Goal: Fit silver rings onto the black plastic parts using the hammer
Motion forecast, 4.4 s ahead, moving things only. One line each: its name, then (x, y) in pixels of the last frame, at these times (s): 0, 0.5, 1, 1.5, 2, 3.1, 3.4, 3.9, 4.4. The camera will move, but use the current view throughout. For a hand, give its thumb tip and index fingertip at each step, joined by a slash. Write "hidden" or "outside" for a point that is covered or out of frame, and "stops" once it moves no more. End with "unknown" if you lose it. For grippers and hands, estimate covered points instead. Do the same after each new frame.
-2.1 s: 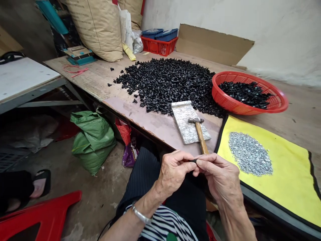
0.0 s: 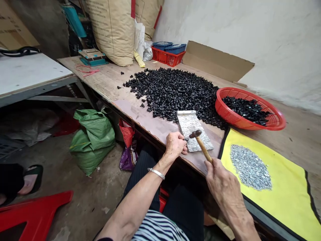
wooden-handled hammer: (208, 156) (203, 158) (204, 158) (216, 156) (201, 158) (210, 156) stops
small black plastic part: (186, 139) (185, 140) (184, 140) (185, 140) (184, 139) (192, 168) (192, 169) (189, 166) hidden
left hand: (186, 143)/(185, 140) (189, 142)/(185, 140) (189, 142)/(185, 140) (186, 143)/(185, 140) (186, 143)/(185, 140) (189, 171)/(188, 171) (190, 172)/(187, 171) (192, 173)/(186, 169) (190, 176)/(187, 173)
right hand: (208, 163)/(208, 166) (206, 162)/(206, 164) (206, 164)/(207, 169) (211, 163)/(213, 159) (205, 164)/(206, 162) (196, 175)/(195, 169) (195, 174)/(194, 169) (189, 169)/(190, 166) (189, 165)/(192, 172)

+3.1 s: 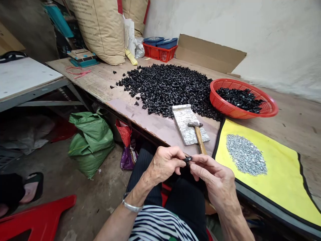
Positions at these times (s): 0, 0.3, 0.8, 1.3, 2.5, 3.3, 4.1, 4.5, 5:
small black plastic part: hidden hidden hidden hidden hidden (178, 122) (184, 134) (186, 143) (186, 144)
left hand: (186, 163)/(184, 163) (187, 164)/(184, 162) (188, 164)/(182, 162) (187, 168)/(184, 165) (170, 116)/(174, 115) (179, 120)/(174, 122) (183, 134)/(178, 133) (186, 140)/(181, 142) (189, 145)/(187, 144)
right hand: (191, 166)/(191, 160) (191, 165)/(190, 160) (185, 161)/(187, 158) (186, 157)/(189, 164) (239, 150)/(238, 155) (246, 148)/(248, 154) (204, 145)/(203, 146) (190, 142)/(189, 140) (189, 144)/(189, 145)

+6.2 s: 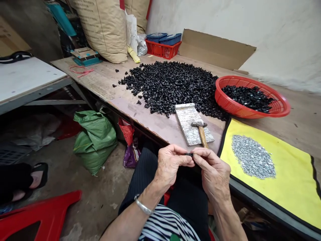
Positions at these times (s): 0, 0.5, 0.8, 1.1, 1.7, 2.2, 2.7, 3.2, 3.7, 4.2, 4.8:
wooden-handled hammer: (204, 143) (204, 143) (204, 143) (204, 143) (204, 143) (207, 146) (218, 147) (206, 148) (209, 145) (202, 148) (220, 146)
small black plastic part: (190, 155) (189, 155) (189, 155) (190, 153) (191, 153) (188, 139) (186, 135) stops
left hand: (195, 158)/(186, 153) (195, 158)/(186, 155) (193, 157)/(188, 156) (194, 157)/(190, 154) (192, 153)/(187, 152) (189, 139)/(185, 138) (188, 136)/(184, 135) (189, 135)/(184, 136) (189, 135)/(184, 136) (186, 138)/(183, 135) (186, 138)/(184, 136)
right hand: (194, 155)/(194, 154) (191, 156)/(192, 154) (191, 156)/(193, 154) (193, 154)/(195, 153) (195, 153)/(194, 152) (201, 145)/(206, 143) (211, 150)/(212, 154) (209, 152)/(206, 150) (208, 152)/(207, 145) (207, 152)/(204, 144) (212, 152)/(215, 142)

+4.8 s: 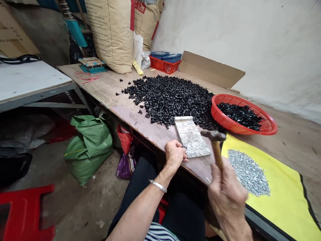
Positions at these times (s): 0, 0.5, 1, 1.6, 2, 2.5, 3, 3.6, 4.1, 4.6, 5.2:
wooden-handled hammer: (219, 161) (206, 162) (211, 163) (217, 164) stops
small black plastic part: (185, 147) (184, 148) (184, 148) (174, 146) (194, 142) (226, 135) hidden hidden hidden hidden hidden
small black plastic part: hidden hidden hidden hidden hidden hidden (168, 124) (170, 130) (173, 135) (186, 153) (190, 163)
left hand: (185, 150)/(183, 148) (186, 151)/(184, 149) (186, 150)/(182, 149) (177, 150)/(173, 150) (168, 155)/(165, 156) (178, 174)/(174, 175) (166, 127)/(168, 124) (168, 129)/(167, 131) (173, 136)/(168, 135) (190, 155)/(185, 153) (192, 165)/(190, 164)
right hand: (212, 166)/(214, 156) (207, 167)/(206, 158) unknown

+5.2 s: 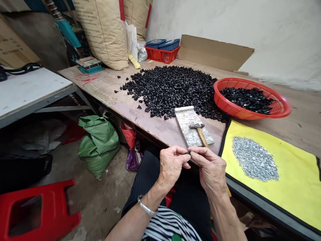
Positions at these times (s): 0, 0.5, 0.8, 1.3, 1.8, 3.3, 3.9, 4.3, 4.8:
wooden-handled hammer: (205, 143) (205, 143) (205, 143) (206, 148) hidden (196, 147) (213, 145) (206, 148) (204, 149)
small black plastic part: (189, 153) (190, 154) (191, 155) (183, 134) (182, 133) (181, 134) (183, 135) (182, 136) (187, 155)
left hand: (191, 155)/(189, 154) (192, 156)/(191, 156) (193, 157)/(191, 156) (186, 134)/(181, 134) (186, 134)/(181, 133) (183, 136)/(181, 134) (183, 135)/(182, 134) (183, 137)/(180, 136) (185, 157)/(186, 159)
right hand: (191, 152)/(192, 149) (190, 153)/(193, 155) (192, 154)/(193, 155) (202, 149)/(207, 148) unknown

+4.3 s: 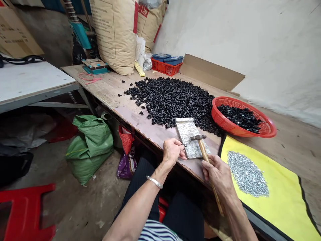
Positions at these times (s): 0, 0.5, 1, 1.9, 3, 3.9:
small black plastic part: (184, 145) (191, 165) (192, 170) (186, 167) hidden hidden
left hand: (185, 146)/(182, 145) (190, 167)/(191, 169) (192, 174)/(193, 177) (184, 168)/(183, 167) (186, 178)/(185, 178) (161, 142)/(160, 143)
right hand: (204, 158)/(203, 156) (190, 173)/(187, 167) (195, 176)/(196, 170) (193, 166)/(189, 167) (189, 169)/(187, 174) (239, 165)/(241, 166)

